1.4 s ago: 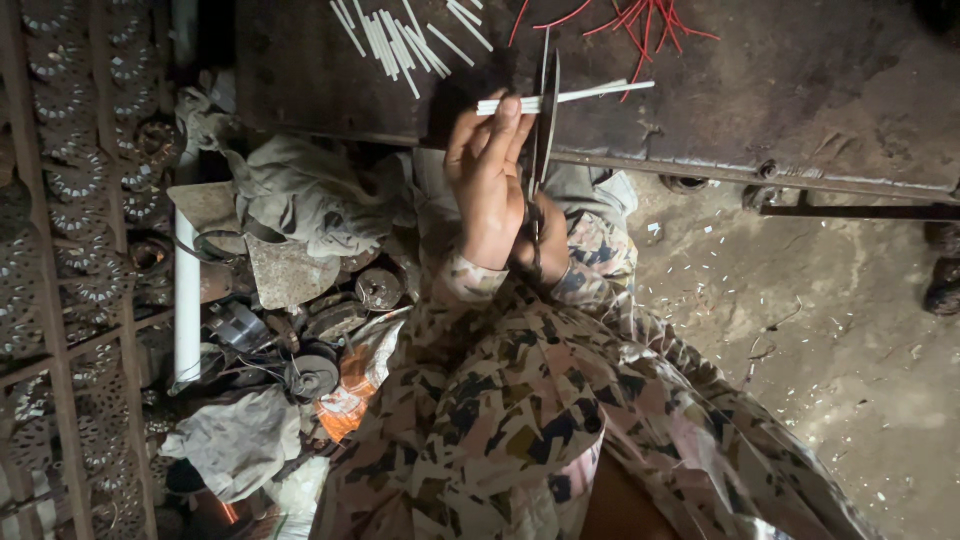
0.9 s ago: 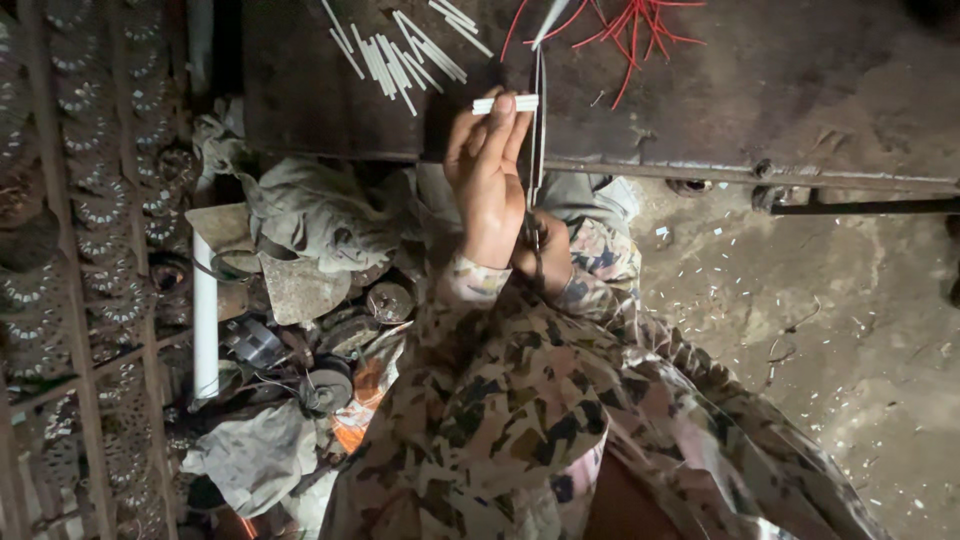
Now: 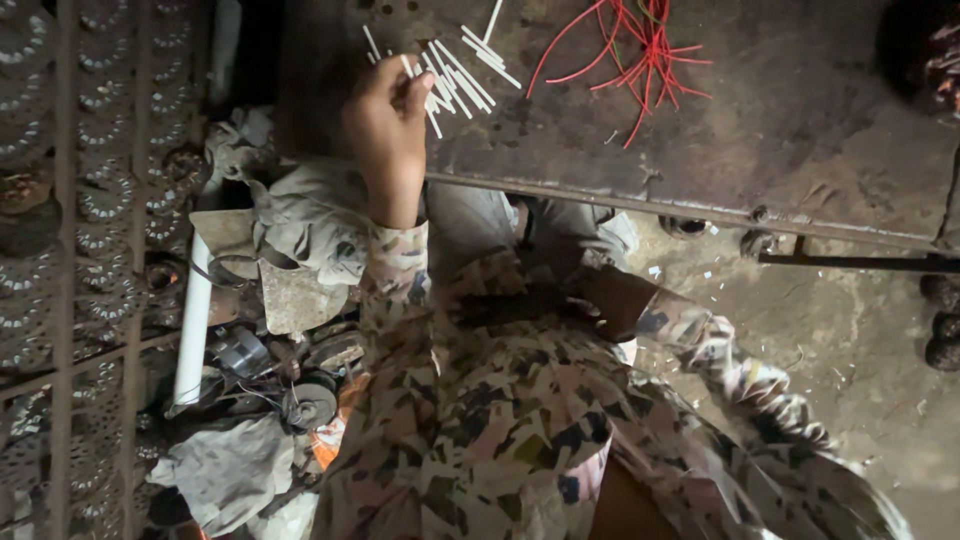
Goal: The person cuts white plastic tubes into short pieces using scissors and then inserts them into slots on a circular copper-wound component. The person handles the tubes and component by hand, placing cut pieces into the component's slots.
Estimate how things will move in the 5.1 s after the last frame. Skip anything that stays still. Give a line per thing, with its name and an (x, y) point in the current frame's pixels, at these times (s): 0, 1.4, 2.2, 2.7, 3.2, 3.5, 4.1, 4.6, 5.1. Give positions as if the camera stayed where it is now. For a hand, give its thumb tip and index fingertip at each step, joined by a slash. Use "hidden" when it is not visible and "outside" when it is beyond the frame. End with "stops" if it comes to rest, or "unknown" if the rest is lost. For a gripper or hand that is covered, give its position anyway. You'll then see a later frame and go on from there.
large metal scissors: (533, 307) (573, 293) stops
bunch of white plastic tubes: (417, 69) (571, 64) (567, 80) (580, 99) (580, 112) (578, 127) (587, 131) (591, 133) (586, 127)
left hand: (430, 72)/(418, 61) (560, 88)/(563, 69) (556, 105)/(558, 86) (569, 115)/(569, 97) (567, 118)/(558, 78) (564, 111)/(558, 70) (573, 106)/(573, 70) (582, 114)/(581, 80) (572, 116)/(567, 80)
right hand: (583, 321)/(560, 294) (581, 71)/(586, 59) (581, 91)/(578, 66) (585, 110)/(594, 99) (585, 124)/(592, 110) (584, 140)/(584, 126) (596, 145)/(595, 131) (597, 146)/(598, 137) (598, 152)/(593, 155)

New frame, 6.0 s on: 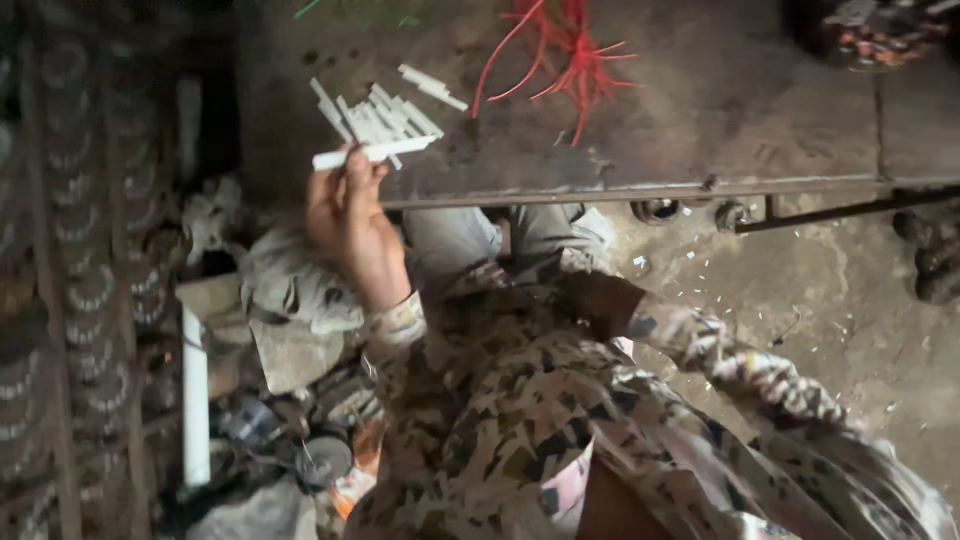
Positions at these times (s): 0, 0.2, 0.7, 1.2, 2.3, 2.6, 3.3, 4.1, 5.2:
large metal scissors: (540, 297) (533, 293) (568, 281) (534, 242) (507, 242) (500, 237) (544, 232) (663, 132) (627, 103)
bunch of white plastic tubes: (375, 152) (337, 168) (472, 115) (584, 161) (517, 176) (495, 166) (336, 111) (348, 70) (348, 70)
left hand: (355, 167)/(347, 152) (325, 184)/(312, 169) (454, 118)/(454, 124) (569, 166)/(570, 149) (502, 184)/(499, 175) (496, 176)/(493, 167) (353, 124)/(344, 106) (455, 153)/(464, 131) unknown
right hand: (582, 330)/(564, 311) (583, 321)/(573, 305) (548, 329)/(556, 332) (504, 290)/(534, 258) (470, 287)/(480, 260) (466, 292)/(475, 275) (522, 283)/(536, 279) (652, 194)/(682, 183) (676, 134)/(689, 148)

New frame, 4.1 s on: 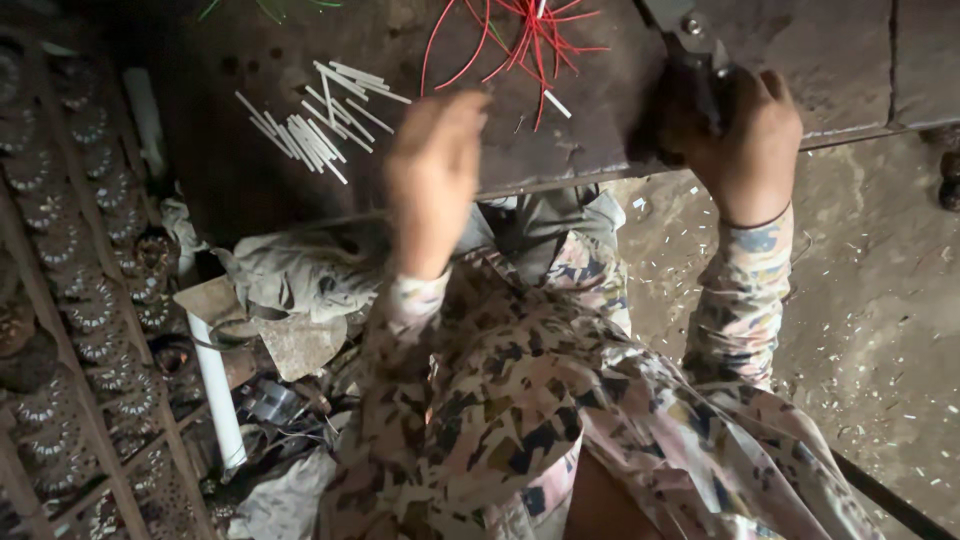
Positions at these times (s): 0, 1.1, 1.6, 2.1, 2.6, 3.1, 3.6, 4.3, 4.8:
large metal scissors: (687, 42) (642, 18) (642, 18) (642, 18) (684, 21) (747, 25) (931, 13) stops
circular copper-wound stator: outside outside outside outside outside (650, 37) (679, 37) (656, 31) (651, 47)
right hand: (683, 118)/(716, 97) (702, 41)/(720, 54) (723, 22)/(749, 25) (723, 50)/(767, 16) (702, 77)/(738, 27) (755, 58)/(809, 33) (703, 125)/(714, 108) (747, 156)/(743, 153) (793, 169)/(833, 167)

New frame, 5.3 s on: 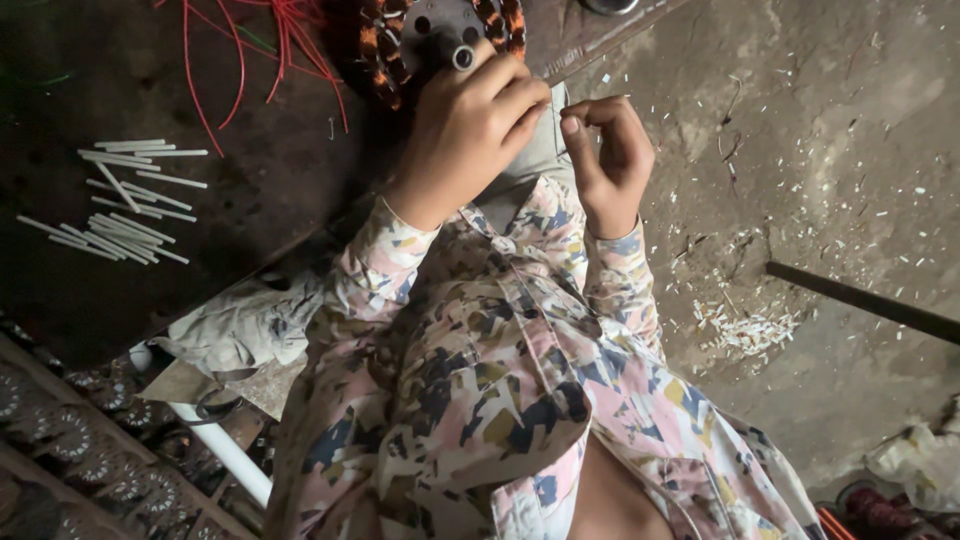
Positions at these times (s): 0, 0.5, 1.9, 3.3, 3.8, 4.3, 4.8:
left hand: (544, 109)/(537, 99) (546, 117)/(553, 95) (544, 123)/(548, 104) (542, 122)/(541, 109) (541, 125)/(554, 110) stops
right hand: (567, 123)/(575, 120) (564, 119)/(571, 119) (566, 127)/(571, 123) (577, 151)/(589, 121) (571, 134)/(576, 132) (573, 133)/(577, 126) (568, 139)/(573, 133)

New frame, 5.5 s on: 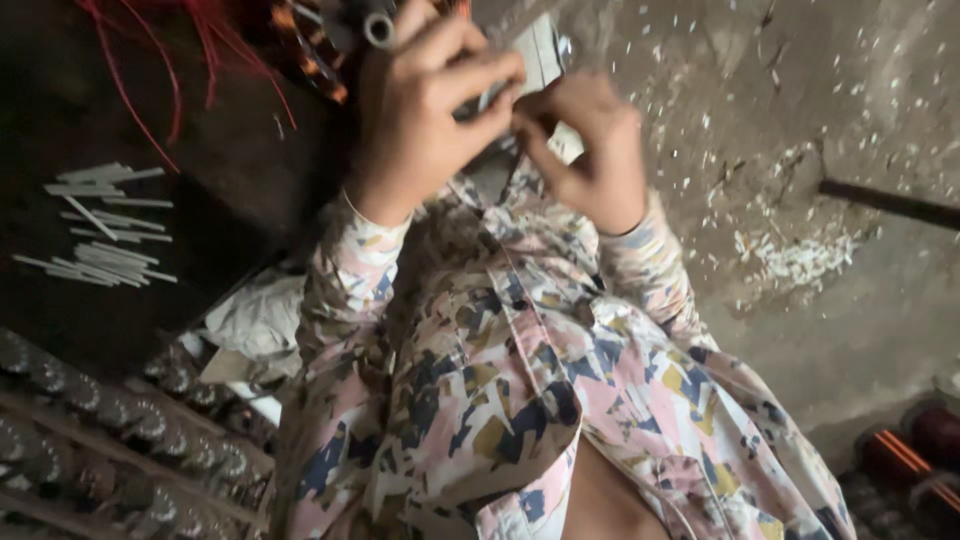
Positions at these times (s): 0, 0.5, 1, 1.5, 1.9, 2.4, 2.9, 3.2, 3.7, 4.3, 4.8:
left hand: (507, 90)/(511, 71) (506, 89)/(515, 70) (500, 90)/(504, 78) (498, 91)/(510, 66) (507, 93)/(515, 67) (507, 97)/(514, 76) (503, 93)/(505, 76) (501, 93)/(509, 79) (502, 100)/(506, 89) (503, 106)/(509, 91) (501, 98)/(501, 86)
right hand: (527, 113)/(531, 108) (543, 99)/(552, 98) (550, 110)/(559, 92) (541, 99)/(546, 93) (536, 118)/(538, 108) (533, 122)/(535, 112) (561, 101)/(573, 98) (538, 108)/(553, 89) (540, 103)/(544, 98) (530, 126)/(538, 116) (548, 108)/(558, 102)

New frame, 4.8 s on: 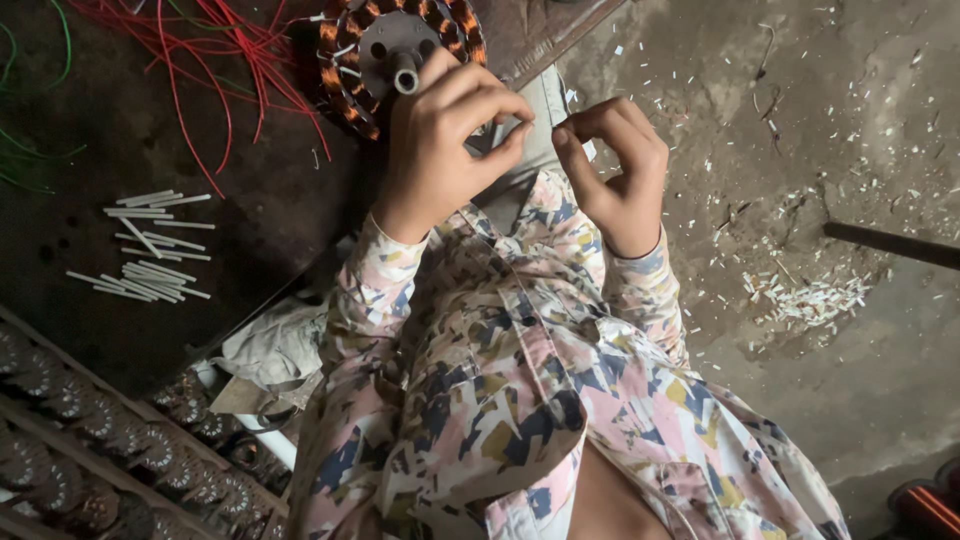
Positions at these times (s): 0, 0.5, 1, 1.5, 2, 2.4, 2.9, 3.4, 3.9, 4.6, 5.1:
large metal scissors: hidden outside (587, 27) (604, 51) (617, 71) (598, 208) (570, 210) (570, 205) (592, 128) outside outside
circular copper-wound stator: (401, 58) (401, 60) (401, 57) (401, 53) (396, 56) (392, 60) (390, 64) (389, 67) (377, 66) (346, 50) (363, 69)
left hand: (519, 125)/(520, 114) (521, 132)/(524, 120) (517, 127)/(518, 116) (521, 123)/(518, 112) (524, 114)/(518, 106) (518, 114)/(514, 105) (516, 112)/(512, 103) (516, 112)/(516, 104) (494, 129)/(487, 83) (397, 105)/(391, 90) (393, 100)/(377, 79)
right hand: (562, 135)/(571, 130) (541, 153)/(547, 142) (594, 105)/(600, 74) (602, 20)/outside (614, 144)/(611, 130) (589, 265)/(594, 240) (565, 267)/(579, 247) (562, 263)/(577, 251) (561, 202)/(581, 195) (478, 86)/(475, 45) (424, 79)/(427, 55)

